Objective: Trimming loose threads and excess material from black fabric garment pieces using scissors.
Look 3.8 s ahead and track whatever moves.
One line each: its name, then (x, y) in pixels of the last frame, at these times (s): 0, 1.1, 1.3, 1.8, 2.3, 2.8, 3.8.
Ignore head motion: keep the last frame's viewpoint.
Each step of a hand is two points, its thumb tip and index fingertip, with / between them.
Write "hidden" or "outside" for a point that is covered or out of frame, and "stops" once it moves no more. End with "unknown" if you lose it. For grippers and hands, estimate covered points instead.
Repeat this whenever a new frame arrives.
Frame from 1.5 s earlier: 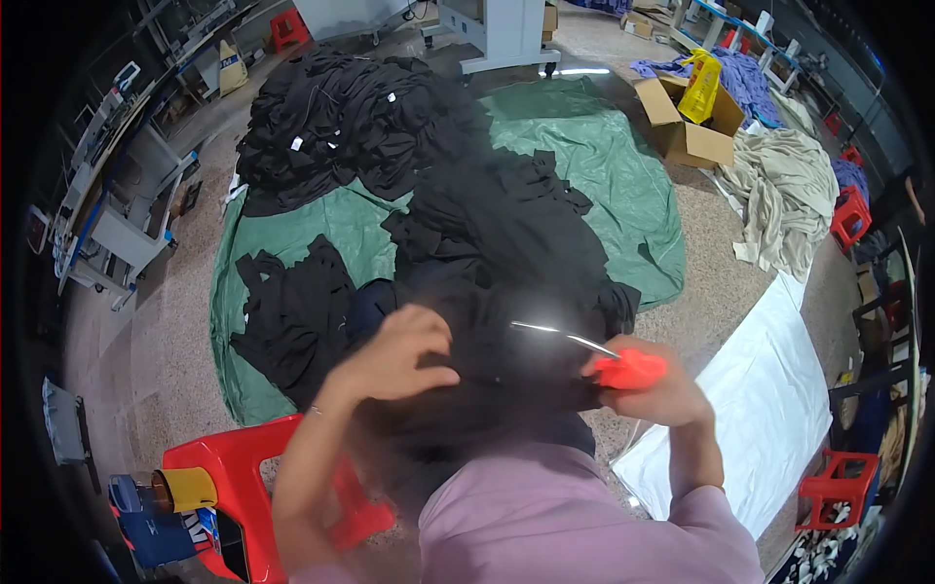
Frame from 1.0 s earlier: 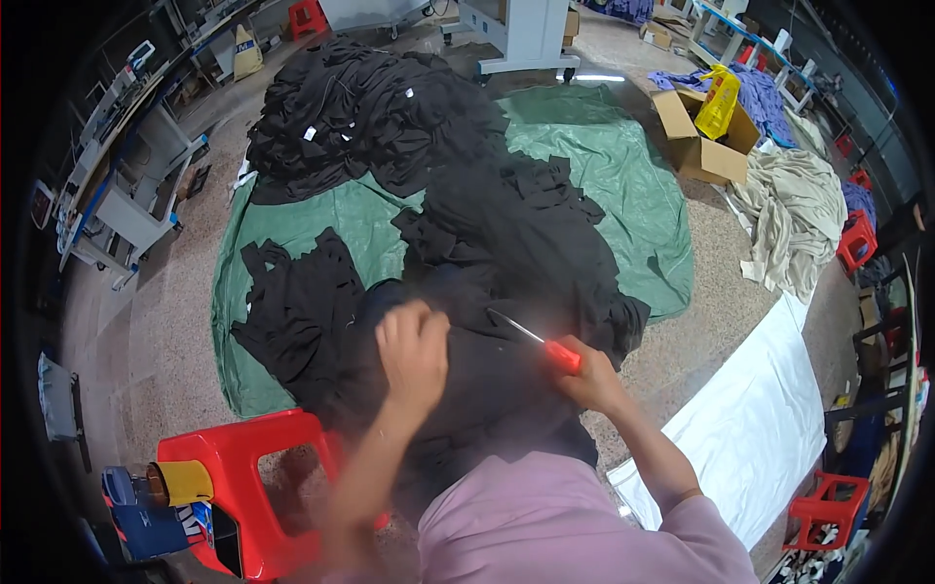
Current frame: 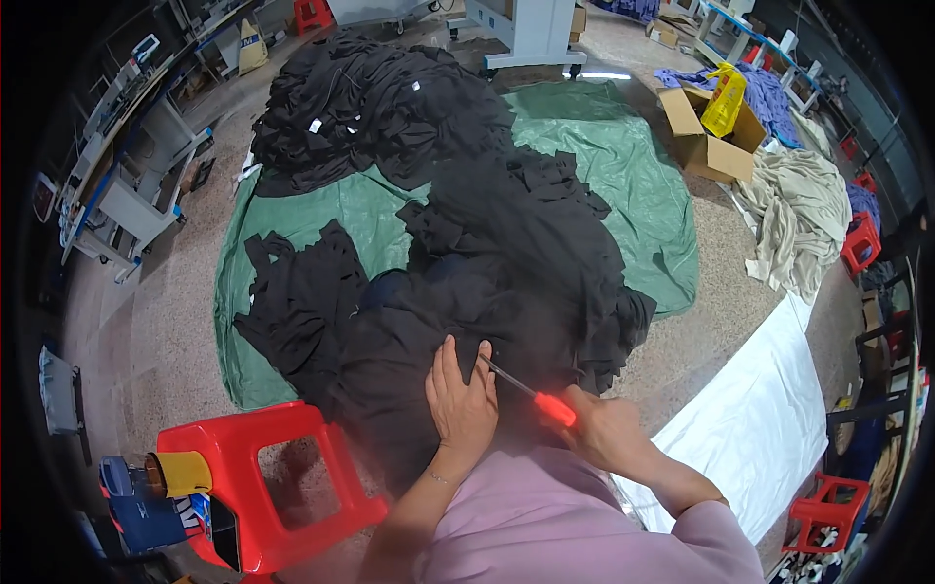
red-handled scissors: (539, 400) (592, 387) (588, 404) (578, 400) (604, 368) (647, 340) (642, 334)
black garment: (438, 365) (475, 356) (459, 357) (456, 363) (462, 353) (501, 360) (485, 357)
left hand: (489, 375)/(484, 343) (511, 391)/(506, 351) (512, 397)/(510, 360) (511, 400)/(514, 366) (535, 403)/(529, 362) (502, 369)/(507, 350) (408, 373)/(413, 352)
right hand: (549, 426)/(569, 406) (592, 425)/(603, 386) (598, 435)/(624, 413) (591, 429)/(626, 415) (605, 400)/(628, 384) (638, 364)/(649, 360) (627, 355)/(636, 351)

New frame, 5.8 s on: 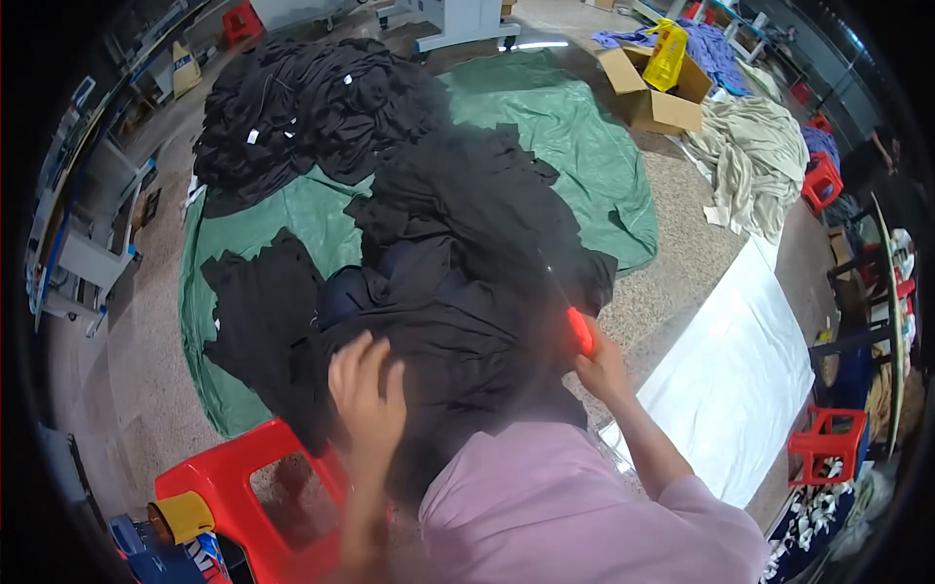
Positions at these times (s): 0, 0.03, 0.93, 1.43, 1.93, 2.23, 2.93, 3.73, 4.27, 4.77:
red-handled scissors: (574, 317) (574, 316) (692, 280) (780, 241) (564, 225) (523, 360) (505, 388) (501, 394) (496, 396) (563, 352)
black garment: (446, 365) (447, 365) (474, 342) (506, 427) (462, 361) (450, 380) stops
left hand: (396, 367)/(384, 346) (398, 358)/(383, 332) (428, 383)/(396, 349) (325, 500)/(281, 472) (429, 323)/(425, 313) (438, 337)/(429, 319) (435, 341)/(429, 333) (439, 345)/(434, 337) stops
right hand: (563, 341)/(572, 311) (561, 340)/(571, 312) (643, 286)/(651, 256) (720, 233)/(748, 198) (559, 257)/(571, 224) (531, 388)/(537, 351) (522, 414)/(526, 386) (522, 422)/(533, 402) (517, 423)/(531, 406) (552, 378)/(565, 358)

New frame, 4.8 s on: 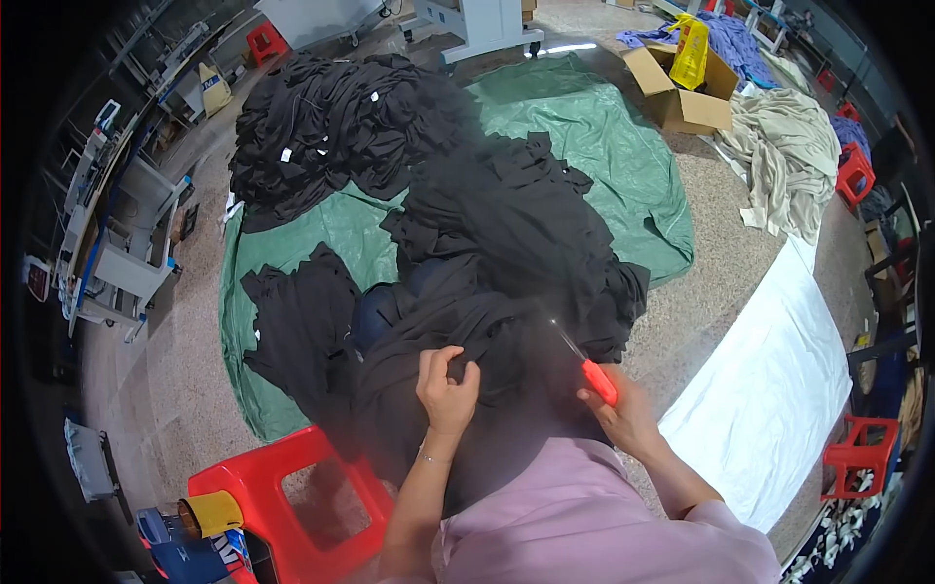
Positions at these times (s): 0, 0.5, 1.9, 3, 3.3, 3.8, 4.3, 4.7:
red-handled scissors: (589, 368) (560, 380) (548, 386) (589, 367) (572, 392) (546, 427) (533, 421) (562, 409)
black garment: (482, 394) (487, 393) (475, 399) (472, 401) (468, 402) (470, 409) (467, 411) (469, 420)
left hand: (470, 364)/(459, 351) (488, 339)/(479, 321) (471, 334)/(473, 333) (474, 279)/(465, 263) (435, 366)/(432, 358) (456, 378)/(464, 370) (438, 363)/(441, 349) (471, 381)/(472, 365)
right hand: (577, 395)/(591, 374) (562, 405)/(580, 390) (550, 411)/(572, 399) (579, 388)/(593, 376) (572, 416)/(588, 402) (569, 452)/(572, 429) (559, 448)/(561, 427) (577, 437)/(587, 418)

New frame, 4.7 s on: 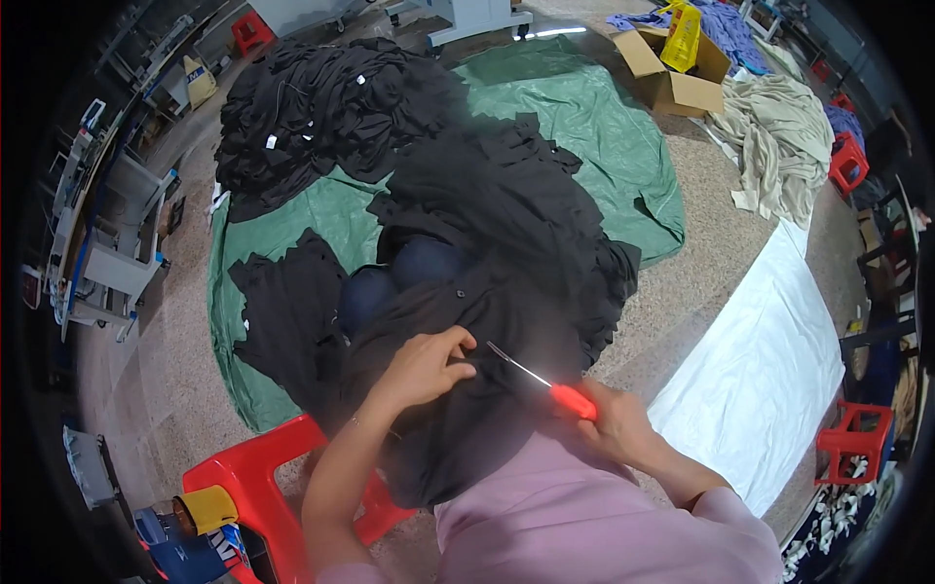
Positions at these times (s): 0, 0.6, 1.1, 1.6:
red-handled scissors: (555, 390) (546, 410) (607, 361) (631, 326)
black garment: (460, 401) (459, 396) (470, 384) (458, 373)
left hand: (462, 361)/(463, 345) (454, 353)/(452, 362) (492, 356)/(479, 322) (558, 375)/(550, 321)
right hand: (571, 418)/(581, 398) (563, 432)/(579, 416) (591, 384)/(603, 370) (614, 344)/(626, 336)

